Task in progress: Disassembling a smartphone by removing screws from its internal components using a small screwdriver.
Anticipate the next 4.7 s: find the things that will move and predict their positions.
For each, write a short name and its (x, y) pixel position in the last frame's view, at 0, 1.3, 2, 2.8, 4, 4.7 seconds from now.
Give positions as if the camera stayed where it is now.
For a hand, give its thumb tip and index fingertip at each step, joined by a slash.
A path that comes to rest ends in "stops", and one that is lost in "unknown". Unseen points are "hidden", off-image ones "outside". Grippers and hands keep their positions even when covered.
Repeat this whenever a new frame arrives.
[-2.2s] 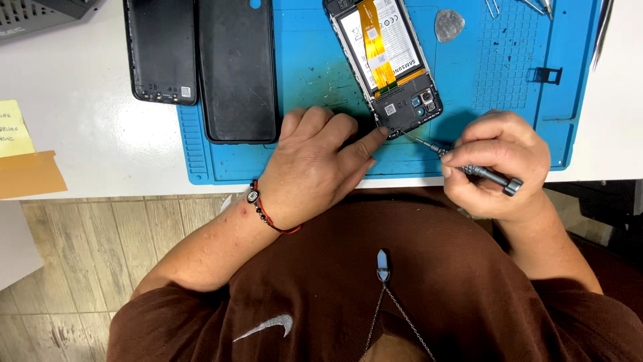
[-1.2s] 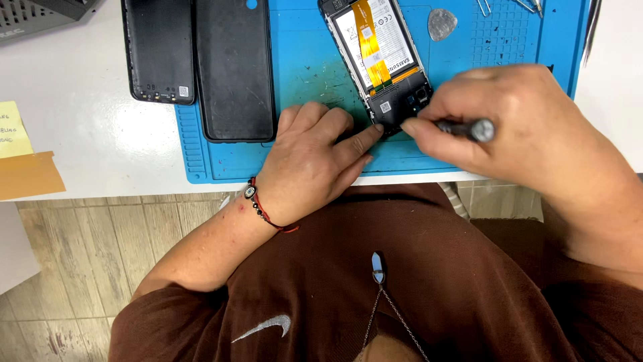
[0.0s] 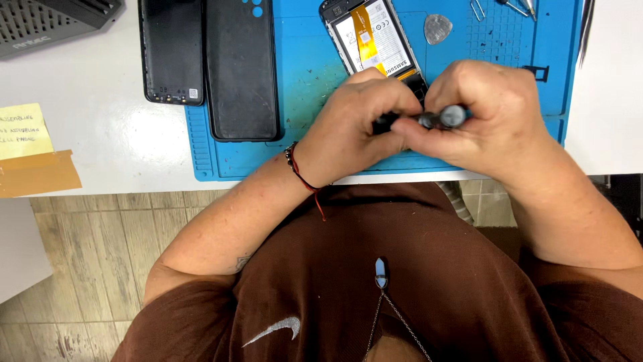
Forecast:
gray metal precision screwdriver: (436, 119) (475, 104) (540, 82) (464, 83) (453, 101) (446, 99)
left hand: (415, 128)/(412, 120) (384, 112)/(395, 93) (380, 136)/(395, 128) (365, 141)/(370, 115) (357, 131)/(362, 114) (353, 130)/(352, 116)
right hand: (396, 122)/(440, 115) (429, 101)/(465, 118) (568, 62)/(538, 74) (453, 94)/(447, 70) (441, 112)/(435, 91) (435, 114)/(430, 88)

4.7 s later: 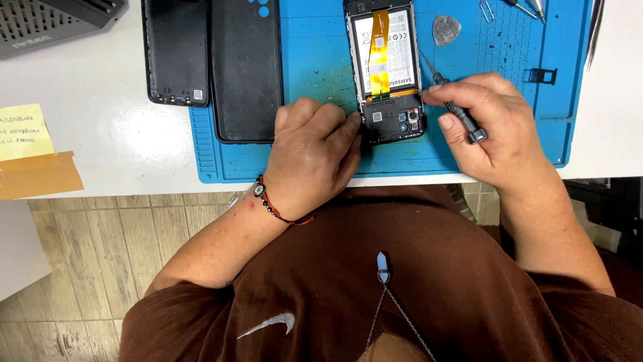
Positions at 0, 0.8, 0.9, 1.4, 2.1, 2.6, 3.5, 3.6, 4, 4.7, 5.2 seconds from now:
gray metal precision screwdriver: (453, 103) (449, 102) (451, 99) (450, 80) (457, 80) (544, 63) (568, 48) (571, 48) (554, 69) (641, 6) (604, 25)
left hand: (358, 132)/(357, 118) (358, 140)/(361, 122) (362, 144)/(368, 125) (376, 162)/(381, 125) (374, 156)/(383, 119) (371, 144)/(381, 123) (366, 138)/(396, 120) (370, 133)/(389, 121) (369, 132)/(385, 121) (375, 140)/(385, 119) (376, 142)/(382, 120)
right hand: (442, 117)/(437, 91) (413, 145)/(431, 97) (419, 136)/(434, 93) (442, 109)/(436, 87) (445, 103)/(445, 87) (540, 80)/(551, 50) (560, 48)/(569, 37) (558, 48)/(568, 40) (525, 70)/(543, 53) outside (576, 16)/(581, 17)

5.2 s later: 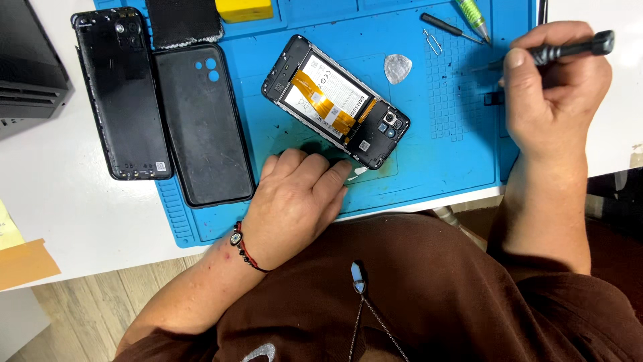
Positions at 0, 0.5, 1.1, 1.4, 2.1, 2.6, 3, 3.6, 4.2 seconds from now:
gray metal precision screwdriver: (543, 54) (521, 66) (501, 121) (433, 166) (421, 174) (420, 177) (417, 177) (417, 178) (424, 176)
right hand: (516, 48)/(521, 46) (496, 61)/(502, 56) (477, 122)/(496, 106) (413, 175)/(431, 151) (399, 181)/(416, 163) (396, 182)/(412, 165) (393, 182)/(409, 166) (392, 182)/(409, 167) (399, 177)/(415, 163)

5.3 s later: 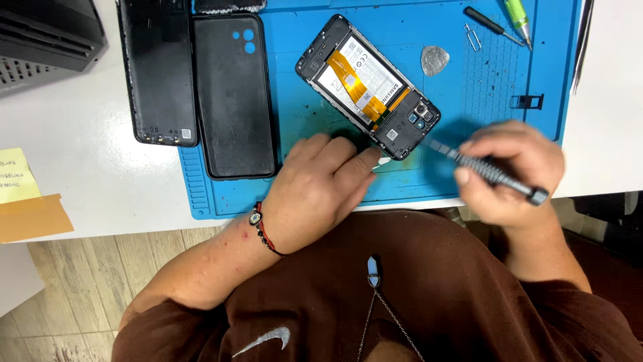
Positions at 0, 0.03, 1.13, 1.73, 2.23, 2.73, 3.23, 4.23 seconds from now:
gray metal precision screwdriver: (486, 171) (477, 174) (460, 155) (473, 190) (472, 228) (496, 117) (526, 120) (490, 88)
left hand: (373, 176)/(377, 153) (378, 177)/(380, 153) (354, 148)/(350, 146) (403, 205)/(401, 197) (410, 224)/(414, 213) (381, 178)/(380, 163) (348, 160)/(357, 160) (344, 98)/(331, 69)
right hand: (456, 164)/(469, 151) (450, 173)/(462, 160) (441, 158)/(435, 133) (423, 210)/(427, 205) (417, 222)/(439, 243) (463, 128)/(463, 128) (496, 118)/(502, 91) (481, 82)/(462, 69)

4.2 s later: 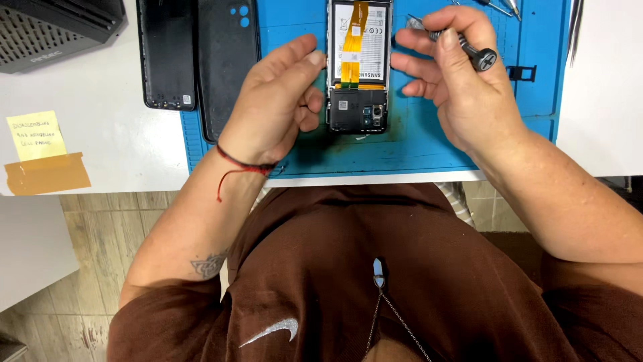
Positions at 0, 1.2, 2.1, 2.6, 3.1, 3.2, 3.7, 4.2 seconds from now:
opened Samsung smartphone: (359, 54) (366, 39) (366, 39) (366, 39) (366, 40) (365, 39) (366, 40) (355, 60)
gray metal precision screwdriver: (457, 42) (473, 42) (471, 42) (473, 41) (474, 42) (473, 41) (472, 41) (461, 41)
left hand: (320, 59)/(317, 41) (333, 53)/(345, 19) (334, 55)/(347, 21) (330, 52)/(349, 22) (330, 52)/(347, 23) (329, 52)/(346, 23) (328, 51)/(345, 23) (329, 64)/(342, 55)
right hand: (445, 35)/(430, 27) (464, 40)/(454, 21) (463, 42)/(454, 19) (466, 41)/(456, 20) (465, 40)/(455, 21) (466, 40)/(454, 21) (462, 41)/(452, 21) (449, 42)/(440, 24)

